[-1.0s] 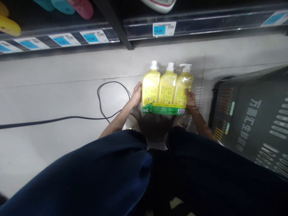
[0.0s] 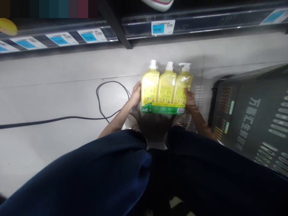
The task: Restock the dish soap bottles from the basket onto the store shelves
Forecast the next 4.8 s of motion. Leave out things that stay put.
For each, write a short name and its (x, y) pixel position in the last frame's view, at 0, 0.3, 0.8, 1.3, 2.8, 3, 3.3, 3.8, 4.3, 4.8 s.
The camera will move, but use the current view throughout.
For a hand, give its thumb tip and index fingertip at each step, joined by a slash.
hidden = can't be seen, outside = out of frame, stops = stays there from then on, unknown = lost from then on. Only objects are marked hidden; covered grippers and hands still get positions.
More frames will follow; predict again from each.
three-pack of yellow AXE dish soap bottles: (166, 91) (165, 91) (165, 91) (163, 95) (183, 92) (191, 92) (193, 91) (193, 96) (168, 89) (167, 89)
left hand: (142, 85)/(145, 83) (143, 85)/(145, 83) (146, 86)/(147, 83) (148, 97)/(140, 88) (171, 109)/(184, 94) (176, 108)/(187, 102) (164, 91)/(162, 81) (170, 92)/(172, 91) (148, 83)/(150, 79) (150, 84)/(150, 83)
right hand: (185, 89)/(181, 90) (185, 89)/(181, 90) (185, 89)/(181, 90) (183, 90)/(180, 97) (198, 90)/(205, 59) (197, 88)/(218, 61) (209, 86)/(225, 67) (213, 96)/(229, 76) (191, 82)/(190, 79) (192, 82)/(187, 81)

